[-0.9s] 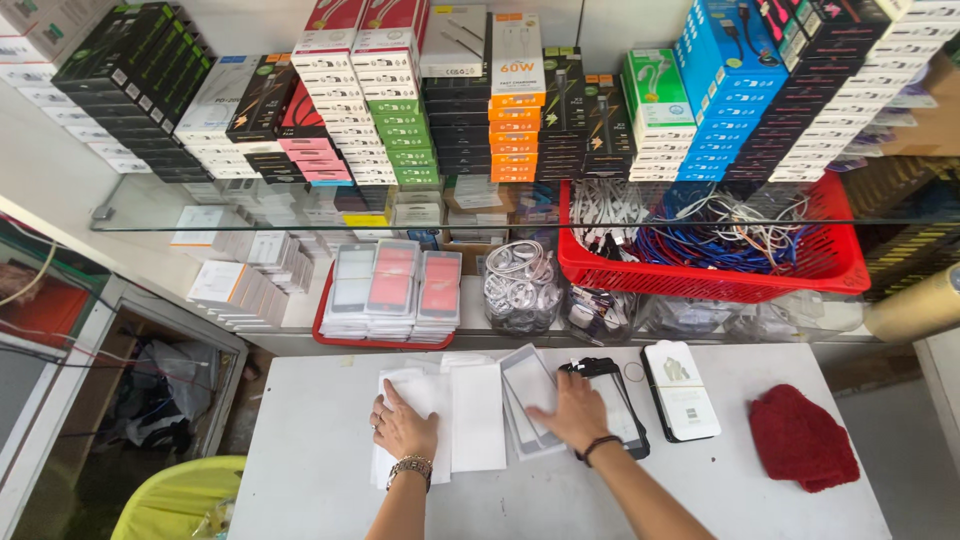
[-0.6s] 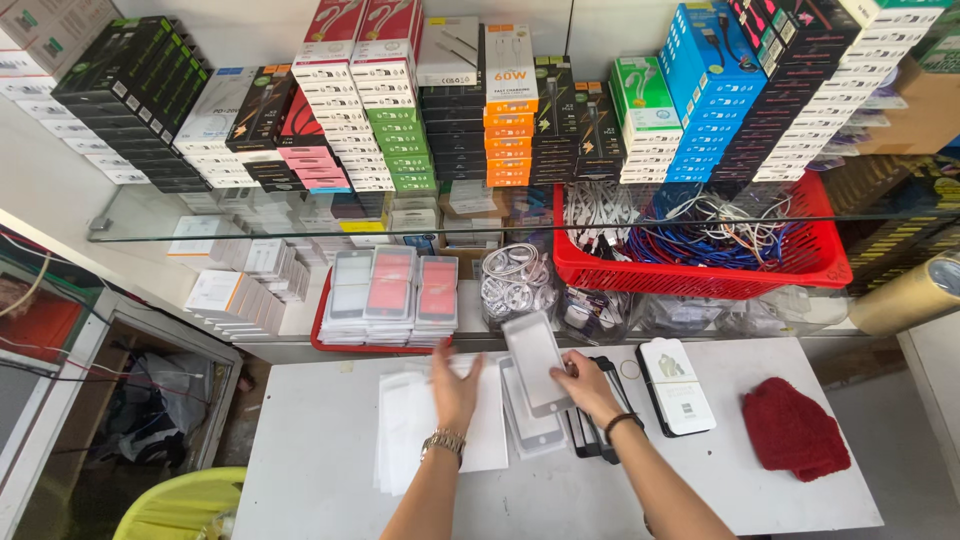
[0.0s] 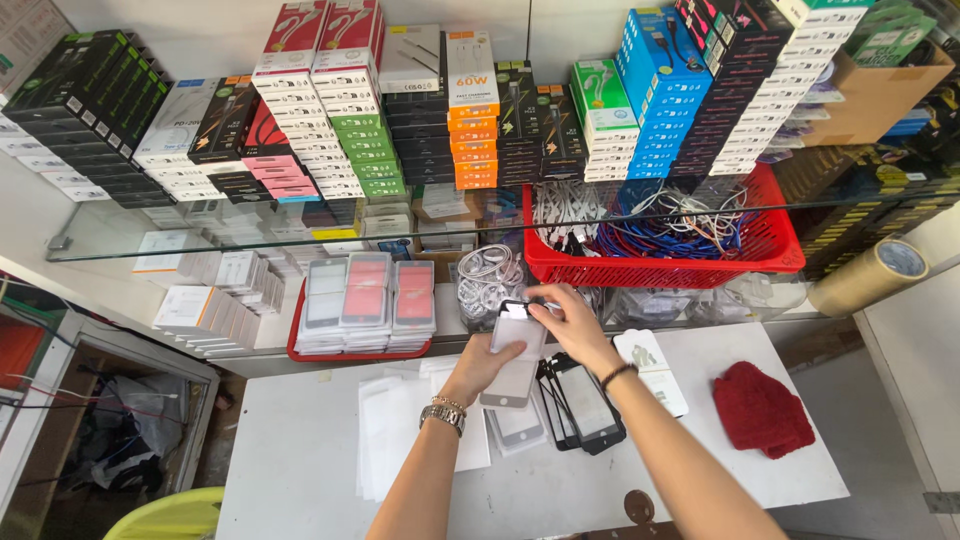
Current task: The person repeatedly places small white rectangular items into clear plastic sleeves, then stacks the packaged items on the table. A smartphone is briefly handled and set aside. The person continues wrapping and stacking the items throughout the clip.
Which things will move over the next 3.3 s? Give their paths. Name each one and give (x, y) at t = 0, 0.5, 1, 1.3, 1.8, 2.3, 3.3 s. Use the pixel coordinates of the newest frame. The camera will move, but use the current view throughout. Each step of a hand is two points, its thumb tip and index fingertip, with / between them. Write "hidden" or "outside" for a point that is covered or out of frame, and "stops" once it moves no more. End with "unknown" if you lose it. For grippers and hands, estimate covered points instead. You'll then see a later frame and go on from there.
translucent white sleeve: (511, 361) (416, 402) (397, 429) (386, 431) (386, 431) (386, 431) hidden
black-framed screen protector: (514, 353) (596, 386) (575, 396) (587, 395) (587, 395) (587, 395) hidden
translucent white sleeve: (514, 415) (514, 415) (514, 415) (514, 415) (500, 359) (513, 387) (395, 425)
black-framed screen protector: (514, 417) (514, 417) (514, 417) (514, 417) (502, 363) (548, 305) (597, 389)
screen protector in white sleeve: hidden hidden hidden hidden (519, 422) (519, 422) (510, 397)
left hand: (525, 343)/(525, 346) (420, 373)/(417, 368) (395, 421)/(351, 393) (412, 383)/(370, 357) (498, 323)/(507, 325) (525, 362)/(523, 361) (409, 401)/(358, 372)
right hand: (532, 312)/(532, 295) (574, 346)/(570, 333) (540, 373)/(552, 350) (505, 408)/(533, 373) (516, 365)/(521, 359) (571, 267)/(567, 272) (524, 407)/(541, 375)

